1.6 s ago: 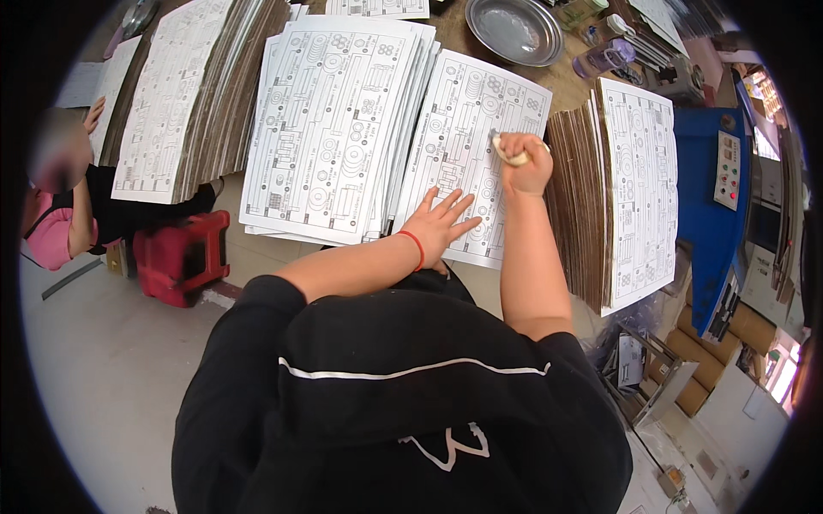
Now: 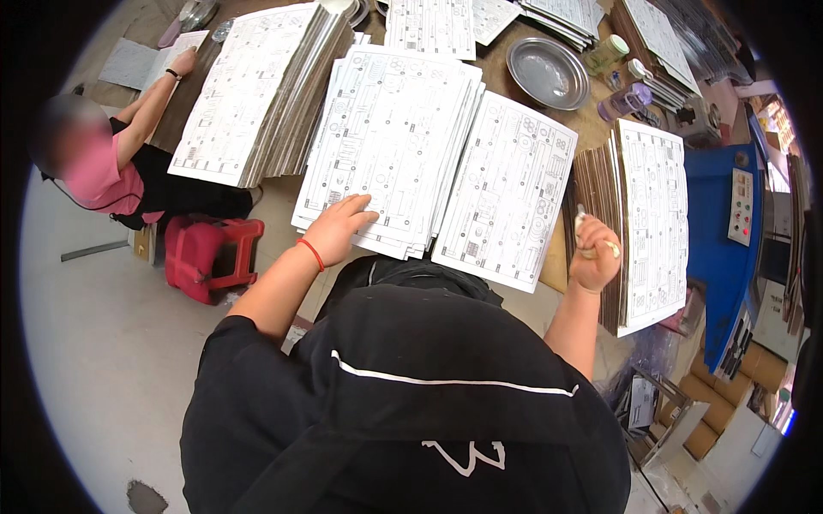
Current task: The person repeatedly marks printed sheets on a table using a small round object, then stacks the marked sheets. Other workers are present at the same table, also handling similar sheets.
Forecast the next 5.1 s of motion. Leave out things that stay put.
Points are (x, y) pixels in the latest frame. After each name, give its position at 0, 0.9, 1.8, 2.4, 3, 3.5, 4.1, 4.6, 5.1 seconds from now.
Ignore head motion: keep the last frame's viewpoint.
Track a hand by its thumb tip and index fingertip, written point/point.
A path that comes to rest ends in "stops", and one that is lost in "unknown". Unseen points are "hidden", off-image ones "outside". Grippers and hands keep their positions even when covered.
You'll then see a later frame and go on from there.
small tape-wrapped hand tool: (585, 236) (531, 183) (614, 252) (578, 234) (538, 179) (529, 208) (613, 244) (540, 189) (536, 181)
white printed sheet: (507, 188) (507, 188) (515, 186) (394, 143) (390, 145) (390, 145) (390, 145) hidden hidden
white printed sheet: hidden hidden hidden (509, 188) (509, 188) (509, 188) (436, 99) (382, 143) (382, 143)
left hand: (345, 229)/(371, 215) (481, 287)/(509, 243) (500, 267)/(521, 251) (354, 228)/(373, 211) (475, 288)/(508, 241) (479, 285)/(505, 239) (370, 176)/(399, 153) (478, 268)/(505, 240) (481, 286)/(506, 245)
right hand: (599, 243)/(589, 248) (519, 180)/(515, 187) (630, 253)/(622, 259) (591, 232)/(584, 240) (539, 169)/(534, 177) (518, 210)/(515, 218) (637, 251)/(624, 254) (556, 181)/(549, 190) (524, 183)/(521, 189)

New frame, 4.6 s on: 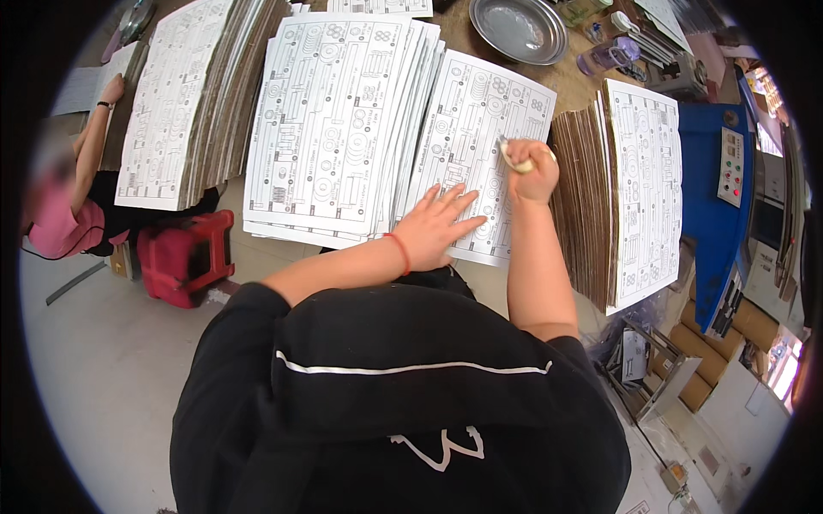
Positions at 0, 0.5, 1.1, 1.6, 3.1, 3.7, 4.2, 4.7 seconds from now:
small tape-wrapped hand tool: (514, 159) (510, 149) (637, 232) (573, 217) (535, 185) (596, 246) (571, 219) (506, 161)
white printed sheet: (482, 154) (482, 154) (487, 150) (333, 122) (318, 119) (318, 119) hidden hidden
white printed sheet: hidden hidden (477, 158) (477, 158) (477, 158) (494, 156) (329, 115) (333, 121)
left hand: (449, 250)/(477, 218) (455, 266)/(480, 219) (468, 233)/(494, 212) (291, 225)/(313, 203) (454, 241)/(483, 232) (464, 248)/(490, 231) (285, 216)/(310, 199) (441, 269)/(474, 217)
right hand: (533, 149)/(525, 160) (496, 152)/(493, 159) (662, 254)/(642, 252) (595, 223)/(581, 228) (531, 183)/(524, 194) (616, 244)/(605, 249) (591, 216)/(579, 221) (524, 149)/(517, 159)

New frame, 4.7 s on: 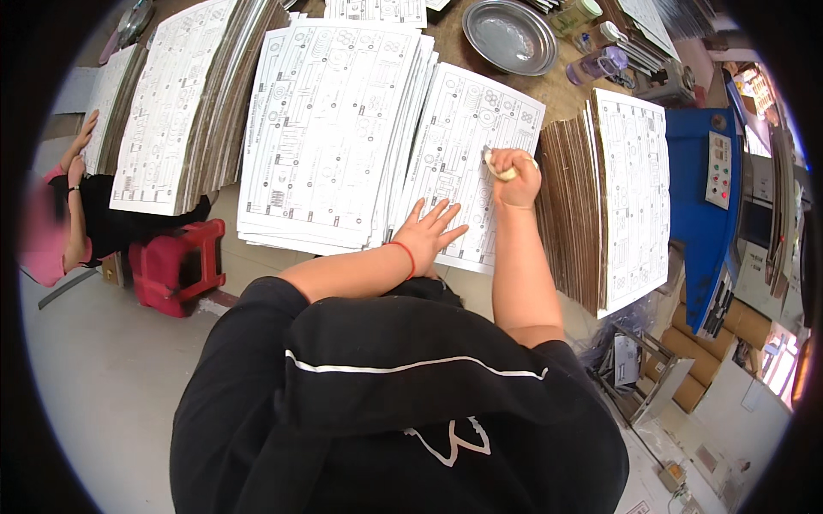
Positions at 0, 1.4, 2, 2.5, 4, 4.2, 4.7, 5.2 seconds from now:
small tape-wrapped hand tool: (498, 170) (604, 235) (497, 157) (490, 186) (498, 177) (499, 155) (485, 211) (642, 246)
white printed sheet: (472, 164) (379, 85) (331, 131) (331, 131) hidden hidden hidden hidden
white printed sheet: hidden hidden hidden hidden (471, 164) (471, 164) (471, 164) (490, 147)
left hand: (434, 277)/(467, 225) (303, 202)/(327, 180) (443, 274)/(476, 231) (450, 273)/(470, 233) (447, 266)/(476, 227) (449, 274)/(468, 230) (446, 273)/(465, 230) (459, 219)/(494, 201)
right hand: (515, 158)/(508, 168) (628, 241)/(613, 244) (511, 147)/(505, 155) (478, 184)/(476, 194) (515, 165)/(509, 174) (513, 144)/(508, 156) (473, 203)/(473, 212) (664, 268)/(647, 269)

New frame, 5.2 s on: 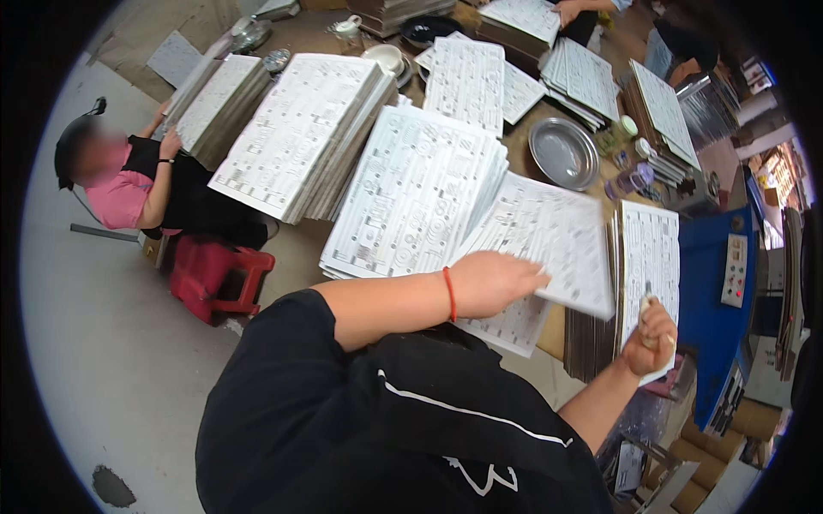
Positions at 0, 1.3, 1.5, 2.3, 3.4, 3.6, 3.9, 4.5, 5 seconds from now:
small tape-wrapped hand tool: (647, 321) (544, 253) (537, 275) (630, 341) (542, 250) (541, 260) (534, 277) (603, 328) (542, 275)
white printed sheet: (540, 242) (407, 192) (407, 192) (407, 192) hidden hidden hidden hidden hidden
white printed sheet: (512, 324) (512, 324) (512, 324) (520, 173) (417, 201) (417, 201) (417, 201) (417, 201) hidden
white printed sheet: hidden hidden hidden (516, 262) (516, 262) (516, 262) (516, 262) (470, 157) (412, 201)
left hand: (514, 288)/(541, 278) (488, 353)/(514, 314) (491, 352)/(510, 316) (441, 237)/(467, 206) (485, 349)/(507, 312) (486, 349)/(506, 311) (487, 345)/(506, 312) (402, 234)/(424, 210) (492, 338)/(517, 309)
right hand: (664, 337)/(651, 340) (538, 251)/(536, 256) (526, 274)/(524, 280) (647, 342)/(633, 346) (549, 245)/(545, 252) (531, 260)/(528, 266) (523, 277)/(519, 284) (625, 333)/(611, 337) (556, 266)/(549, 274)

